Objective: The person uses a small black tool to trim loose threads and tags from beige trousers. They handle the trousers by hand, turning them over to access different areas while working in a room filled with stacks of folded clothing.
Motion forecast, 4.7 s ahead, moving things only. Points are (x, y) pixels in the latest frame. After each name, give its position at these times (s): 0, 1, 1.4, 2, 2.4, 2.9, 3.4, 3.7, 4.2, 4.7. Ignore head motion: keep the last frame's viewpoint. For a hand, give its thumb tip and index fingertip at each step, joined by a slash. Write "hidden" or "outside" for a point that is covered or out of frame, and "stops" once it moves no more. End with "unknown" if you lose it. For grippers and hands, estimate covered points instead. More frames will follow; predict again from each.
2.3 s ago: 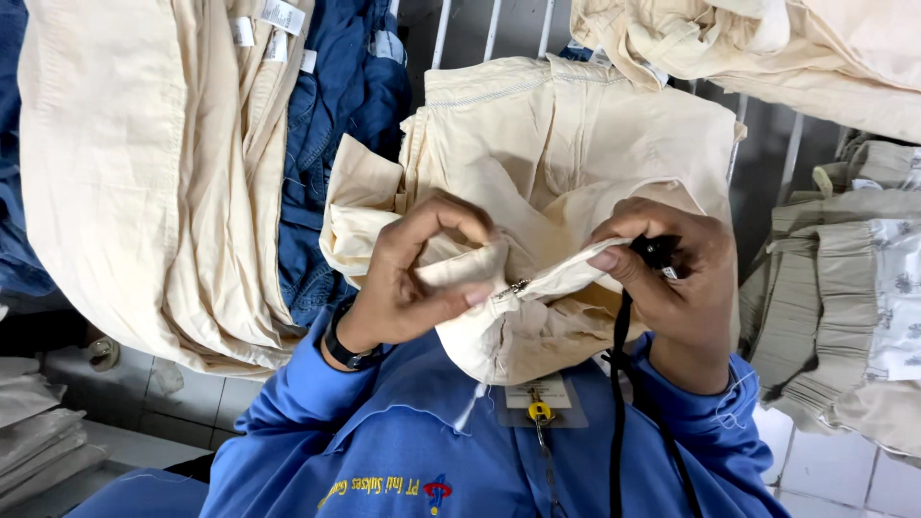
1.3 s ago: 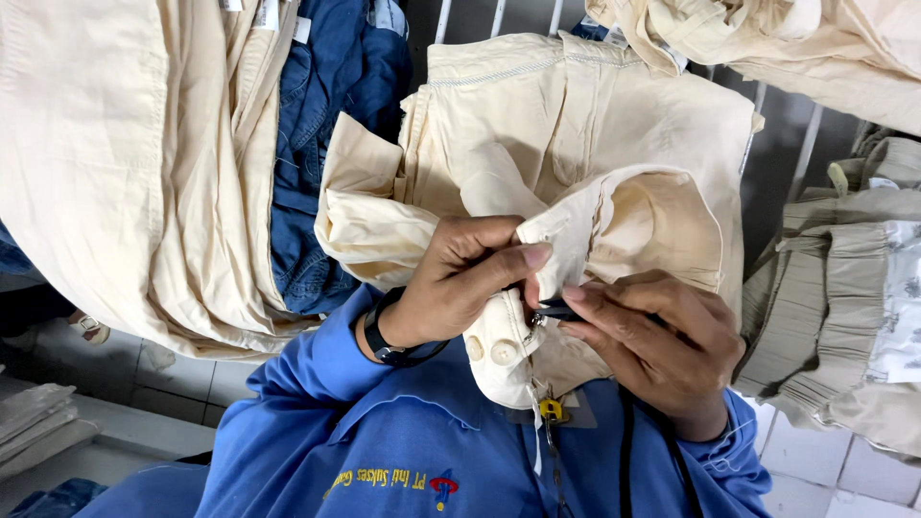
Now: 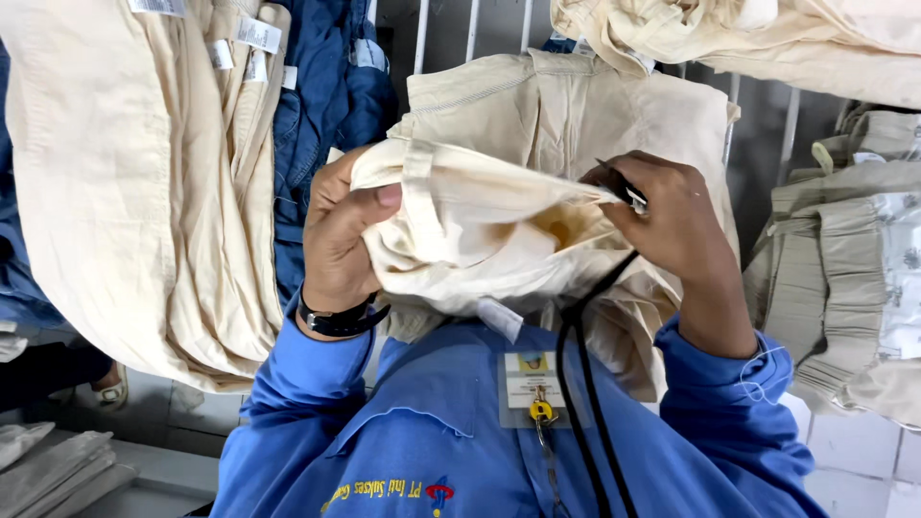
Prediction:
beige trousers: (489, 237) (422, 206) (464, 253) (466, 250) (461, 255) (472, 253) (475, 255) (471, 257) (470, 250) (465, 271)
black thread snips: (619, 184) (700, 128) (618, 269) (634, 257) (618, 322) (636, 312) (609, 325) (629, 326) (633, 336) (659, 300)
left hand: (404, 203)/(419, 173) (249, 171)/(317, 97) (467, 309)/(493, 259) (500, 290)/(511, 288) (522, 329)/(513, 306) (529, 329)/(550, 323) (525, 320)/(562, 324) (543, 344)/(563, 321) (552, 400)/(537, 384) (504, 327)/(498, 324)
right hand: (606, 207)/(593, 184) (637, 125)/(646, 110) (591, 289)/(610, 224) (566, 265)/(560, 278) (556, 301)/(554, 291) (609, 344)/(603, 266) (581, 348)/(590, 306) (575, 339)/(579, 305) (563, 375)/(572, 310) (616, 355)/(619, 268)

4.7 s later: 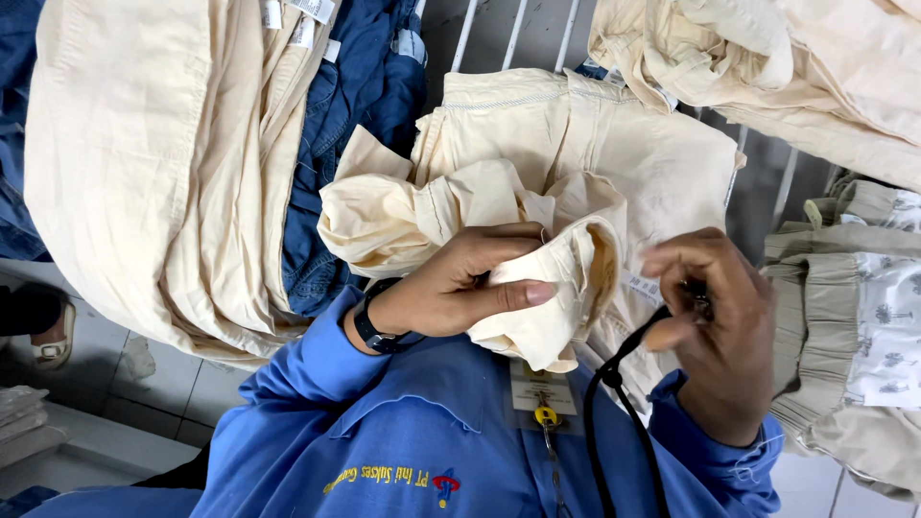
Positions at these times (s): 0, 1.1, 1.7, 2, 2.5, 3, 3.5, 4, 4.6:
beige trousers: (518, 245) (528, 261) (528, 261) (522, 251) (525, 246) (531, 250) (502, 253) (562, 244) (460, 194)
black thread snips: (695, 298) (667, 322) (645, 346) (708, 281) (613, 308) (631, 335) (592, 258) (891, 83) (595, 242)
left hand: (551, 301)/(539, 301) (552, 296)/(532, 308) (535, 282)/(533, 288) (524, 272)/(528, 276) (530, 278)/(534, 282) (539, 289)/(538, 302) (471, 225)/(490, 194) (523, 311)/(542, 313) (438, 257)/(457, 246)
right hand: (651, 342)/(655, 268) (641, 337)/(665, 297) (597, 304)/(603, 297) (698, 297)/(684, 268) (611, 321)/(623, 297) (598, 319)/(595, 319) (587, 285)/(592, 216) (865, 24)/(893, 18) (532, 242)/(550, 228)

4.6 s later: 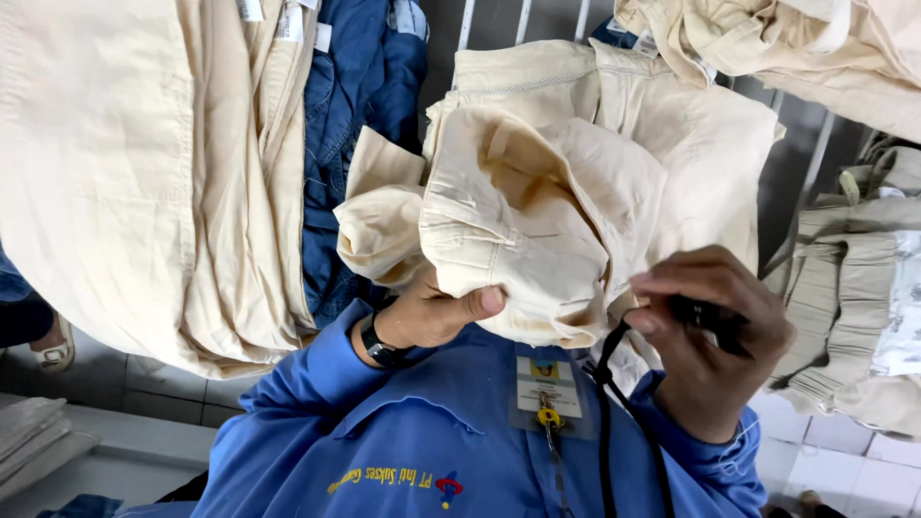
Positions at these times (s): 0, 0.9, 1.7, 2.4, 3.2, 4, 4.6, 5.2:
beige trousers: (518, 230) (484, 246) (479, 245) (459, 248) (531, 253) (505, 210) (471, 225) (505, 219)
black thread snips: (708, 318) (604, 331) (563, 318) (500, 341) (642, 172) (579, 246) (573, 169) (570, 311)
left hand: (501, 304)/(518, 287) (442, 328)/(481, 281) (424, 352)/(479, 285) (465, 381)/(479, 360) (511, 317)/(569, 232) (476, 279)/(480, 237) (480, 275)/(502, 272) (504, 289)/(536, 264)
right hand: (632, 316)/(645, 291) (545, 323)/(572, 292) (549, 342)/(569, 304) (494, 355)/(506, 327) (618, 220)/(637, 133) (529, 239)/(561, 186) (527, 158)/(538, 136) (546, 265)/(531, 262)

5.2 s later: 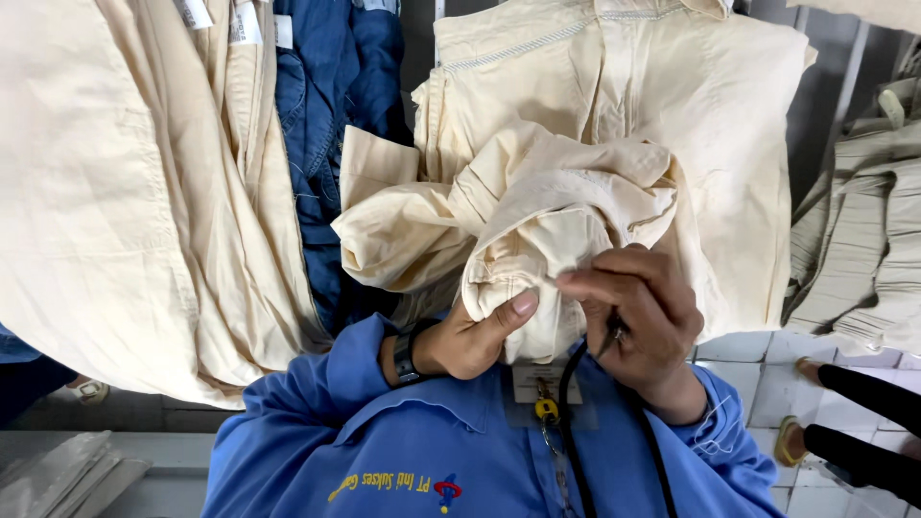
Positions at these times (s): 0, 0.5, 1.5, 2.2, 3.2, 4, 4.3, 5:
beige trousers: (525, 230) (524, 231) (523, 244) (530, 243) (526, 245) (521, 262) (527, 260) (533, 263)
black thread snips: (616, 328) (635, 293) (648, 332) (624, 318) (730, 324) (666, 364) (636, 348) (661, 388)
left hand: (535, 307)/(566, 273) (541, 295)/(557, 263) (541, 286)/(547, 275) (545, 278)/(551, 267) (543, 295)/(547, 300) (531, 329)/(559, 315) (538, 336)/(540, 367) (542, 332)/(535, 345)
right hand: (581, 279)/(563, 277) (591, 268)/(571, 260) (596, 302)/(596, 298) (596, 331)/(608, 291) (658, 323)/(685, 296) (593, 356)/(601, 339) (574, 309)/(573, 312) (604, 363)/(599, 383)

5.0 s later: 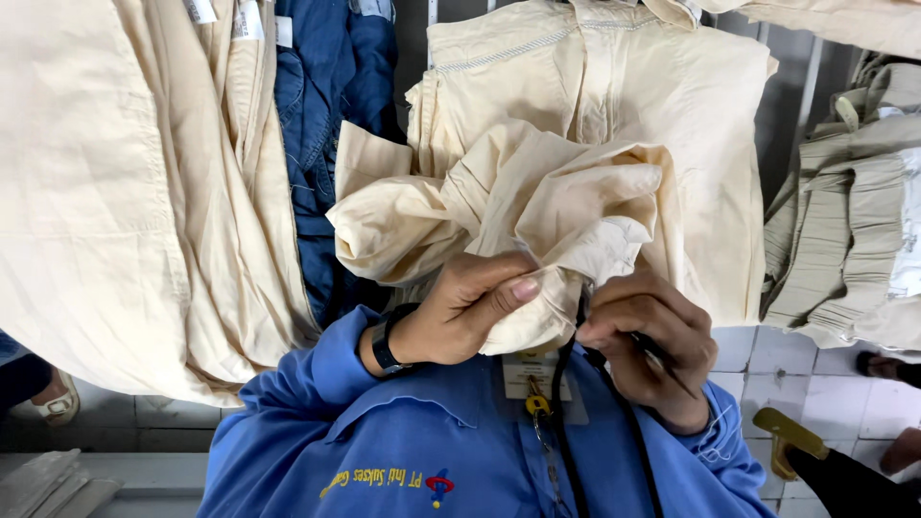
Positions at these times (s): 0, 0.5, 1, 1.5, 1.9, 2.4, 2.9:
beige trousers: (525, 230) (525, 235) (527, 239) (534, 242) (533, 267) (544, 264) (530, 262)
black thread snips: (648, 345) (610, 315) (606, 310) (759, 239) (800, 244) (745, 234) (677, 293)
left hand: (535, 293)/(528, 311) (533, 286)/(516, 309) (534, 284)/(541, 312) (391, 205)/(375, 259) (359, 229)/(334, 272) (540, 316)/(517, 334) (509, 293)/(462, 312)
right hand: (593, 325)/(589, 345) (590, 334)/(608, 296) (603, 319)/(614, 311) (695, 252)/(690, 241) (730, 249)/(752, 287) (679, 214)/(678, 183) (650, 306)/(676, 276)

